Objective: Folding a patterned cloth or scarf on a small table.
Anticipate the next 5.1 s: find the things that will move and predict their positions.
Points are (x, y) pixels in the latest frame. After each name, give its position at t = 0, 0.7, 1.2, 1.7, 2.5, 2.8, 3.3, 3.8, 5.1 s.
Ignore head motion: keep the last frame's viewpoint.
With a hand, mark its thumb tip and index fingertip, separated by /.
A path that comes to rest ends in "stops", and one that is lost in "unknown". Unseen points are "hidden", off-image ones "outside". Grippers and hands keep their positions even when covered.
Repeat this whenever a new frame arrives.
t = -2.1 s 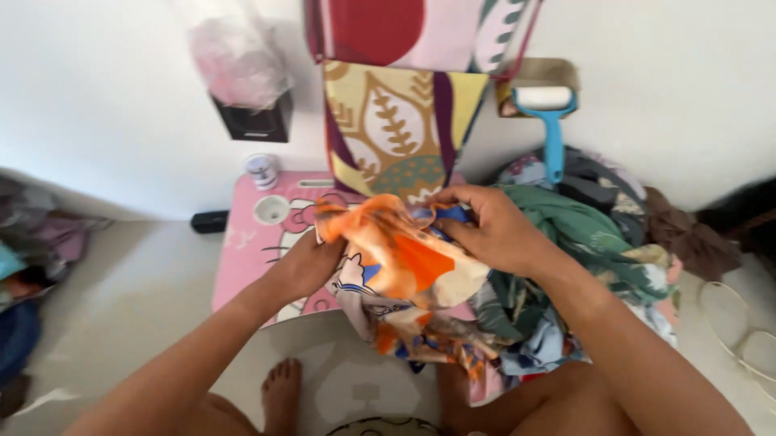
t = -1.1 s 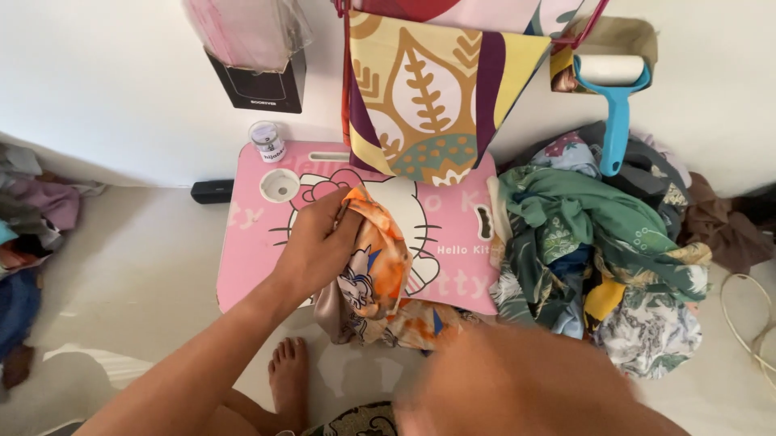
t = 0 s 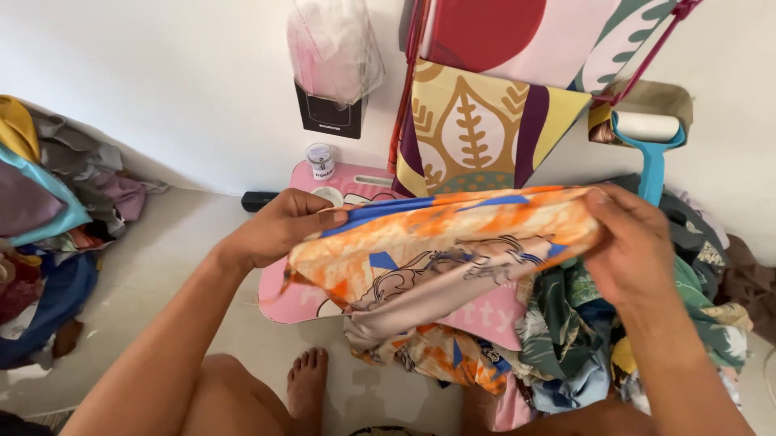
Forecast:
orange, blue and beige patterned scarf: (430, 264) (434, 250) (422, 295) (400, 288) (378, 260) (381, 267) (340, 333) (415, 282) (419, 288)
left hand: (347, 217)/(321, 243) (212, 175)/(235, 162) (360, 247)/(390, 215) (380, 205)/(386, 200) (282, 169)/(281, 170) (272, 173)/(269, 169) (131, 214)/(163, 196) (320, 250)/(265, 253) (367, 233)/(358, 225)
right hand: (590, 197)/(582, 193) (658, 210)/(656, 204) (496, 218)/(491, 215) (444, 268)/(458, 271) (499, 252)/(505, 247) (515, 262)/(521, 254) (570, 344)/(577, 343) (642, 224)/(634, 229) (538, 236)/(541, 229)

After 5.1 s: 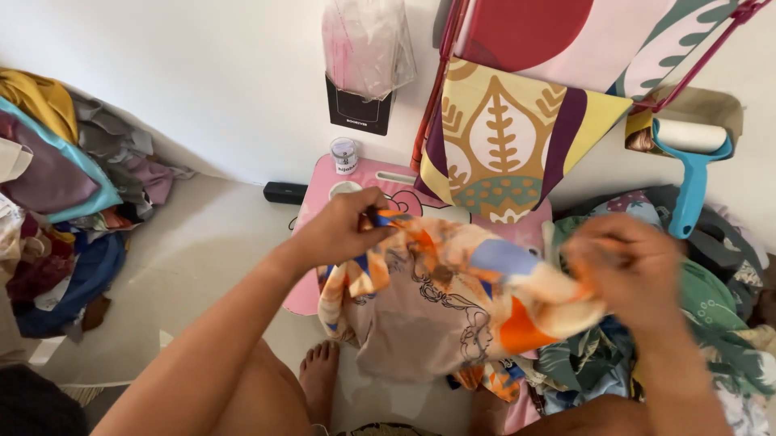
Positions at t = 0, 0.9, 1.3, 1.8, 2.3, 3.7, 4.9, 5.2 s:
orange, blue and beige patterned scarf: (443, 291) (459, 282) (484, 274) (484, 273) (376, 328) (425, 307) (421, 315) (423, 314)
left hand: (392, 231)/(383, 223) (379, 270)/(366, 261) (368, 247)/(346, 235) (344, 231)/(345, 233) (342, 202)/(341, 195) (440, 240)/(452, 225) (452, 247)/(465, 241) (445, 256)/(453, 231)
right hand: (571, 246)/(574, 239) (568, 217)/(556, 204) (621, 203)/(613, 193) (640, 202)/(635, 197) outside/(385, 429) (492, 241)/(495, 219) (472, 244)/(474, 234) (477, 244)/(479, 235)

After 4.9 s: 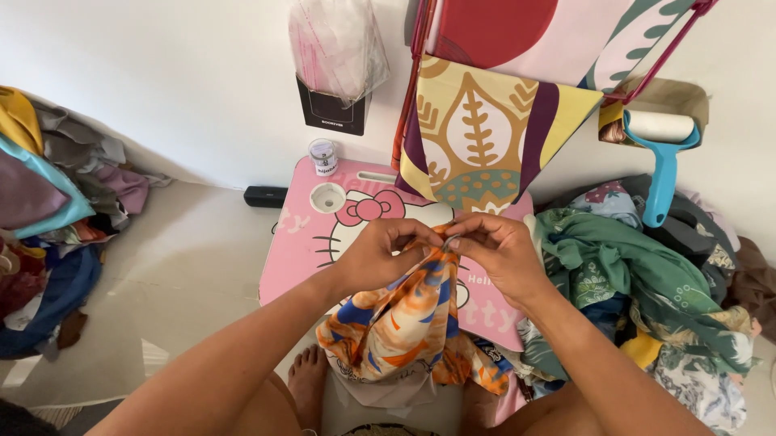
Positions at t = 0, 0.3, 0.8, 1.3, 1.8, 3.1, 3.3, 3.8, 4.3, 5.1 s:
orange, blue and beige patterned scarf: (400, 317) (403, 316) (446, 282) (448, 280) (421, 279) (408, 271) (406, 268) (402, 267) (399, 268) (401, 276)
left hand: (428, 248)/(441, 241) (422, 256)/(430, 231) (347, 237)/(354, 238) (284, 218)/(301, 215) (211, 216)/(236, 219) (217, 193)/(214, 189) (216, 189)/(213, 184) (206, 184)/(197, 164) (199, 179)/(191, 168) (202, 177)/(199, 160)
right hand: (449, 243)/(450, 233) (453, 243)/(454, 234) (613, 216)/(623, 199) (702, 211)/(711, 203) (680, 202)/(691, 200) (670, 201)/(685, 194) (671, 201)/(684, 194) (661, 206)/(675, 195) (656, 207)/(667, 194) (608, 212)/(623, 206)

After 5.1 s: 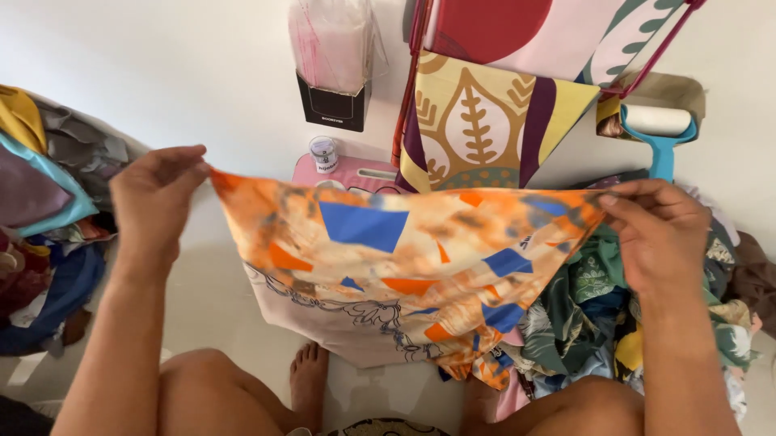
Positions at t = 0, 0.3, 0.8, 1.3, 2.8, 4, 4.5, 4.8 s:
orange, blue and beige patterned scarf: (400, 264) (404, 291) (407, 299) (404, 295) (401, 292) (353, 272) (346, 277) (338, 271)
left hand: (205, 168)/(201, 151) (380, 209)/(379, 165) (438, 228)/(442, 214) (429, 207)/(432, 206) (422, 196)/(424, 195) (278, 135)/(282, 142) (205, 126)/(209, 135) (163, 124)/(168, 143)
right hand: (604, 200)/(619, 193) (473, 226)/(481, 205) (444, 226)/(448, 201) (437, 239)/(450, 225) (424, 256)/(430, 245) (429, 306)/(435, 298) (478, 349)/(478, 339) (485, 340)/(498, 339)

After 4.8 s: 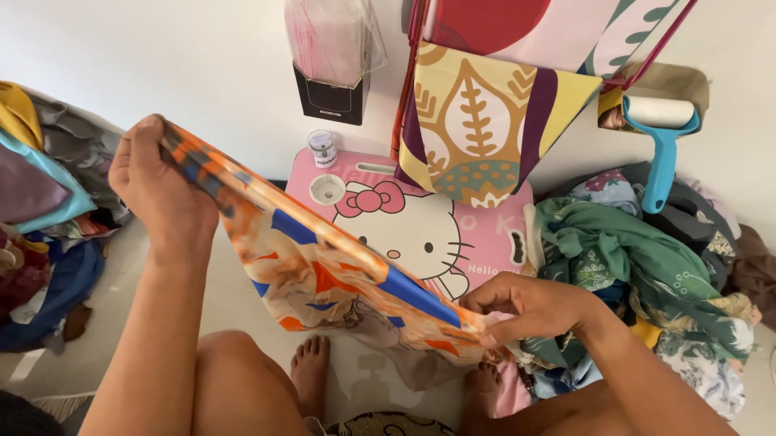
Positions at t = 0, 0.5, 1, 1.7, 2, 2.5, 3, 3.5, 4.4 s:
orange, blue and beige patterned scarf: (333, 272) (348, 268) (348, 265) (347, 259) (346, 257) (346, 256) (346, 256) (342, 255) (345, 249)
left hand: (155, 123)/(160, 143) (156, 127)/(158, 148) (169, 131)/(172, 143) (168, 130)/(174, 141) (164, 128)/(173, 140) (166, 128)/(173, 141) (168, 128)/(175, 139) (158, 128)/(166, 143) (132, 129)/(138, 145)
right hand: (481, 342)/(494, 340) (479, 286)/(485, 285) (481, 260)/(488, 268) (473, 242)/(482, 253) (473, 254)/(483, 262) (463, 243)/(471, 257) (457, 251)/(472, 256) (469, 240)/(463, 238) (500, 234)/(484, 220)

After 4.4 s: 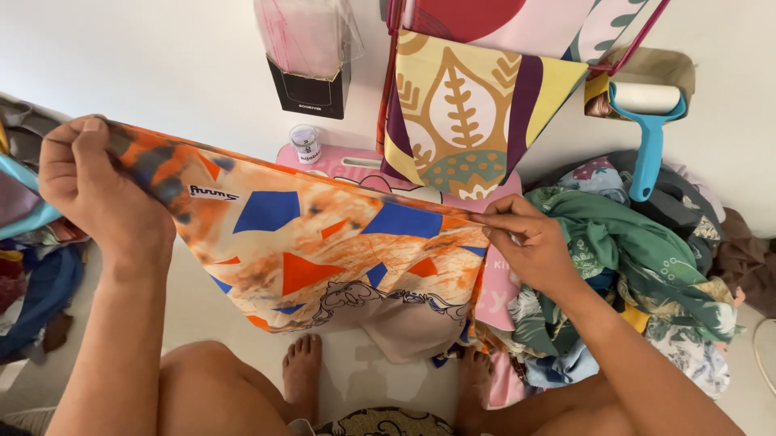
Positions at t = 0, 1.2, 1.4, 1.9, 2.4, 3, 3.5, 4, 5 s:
orange, blue and beige patterned scarf: (327, 248) (377, 279) (399, 291) (390, 301) (404, 310) (372, 271) (348, 253) (355, 261) (347, 251)
left hand: (89, 128)/(97, 145) (348, 209)/(354, 184) (413, 255)/(421, 214) (424, 261)/(424, 255) (414, 252)/(416, 250) (395, 184)/(401, 184) (309, 149)/(314, 146) (347, 178)/(341, 194) (297, 140)/(298, 157)
right hand: (487, 227)/(470, 213) (458, 243)/(466, 224) (435, 252)/(445, 232) (434, 257)/(443, 240) (426, 272)/(434, 248) (399, 286)/(413, 282) (414, 287)/(417, 293) (397, 274)/(422, 283) (438, 280)/(425, 275)

